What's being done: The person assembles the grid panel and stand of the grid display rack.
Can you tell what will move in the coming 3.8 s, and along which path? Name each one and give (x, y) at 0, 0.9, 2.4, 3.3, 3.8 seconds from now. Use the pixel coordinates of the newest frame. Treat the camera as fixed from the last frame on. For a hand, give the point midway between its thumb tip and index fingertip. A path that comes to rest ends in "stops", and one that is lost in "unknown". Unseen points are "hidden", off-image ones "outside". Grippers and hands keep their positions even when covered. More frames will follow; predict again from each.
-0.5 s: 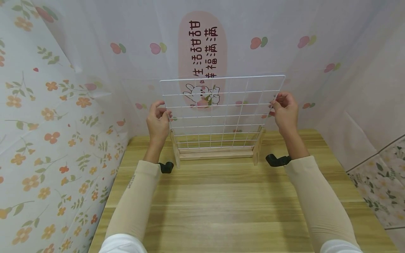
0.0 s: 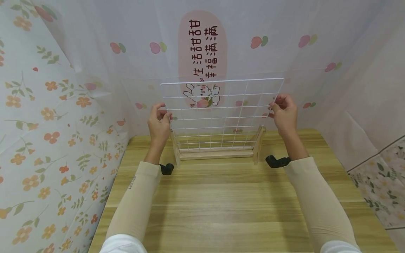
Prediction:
left hand: (169, 109) (170, 114) (169, 116) stops

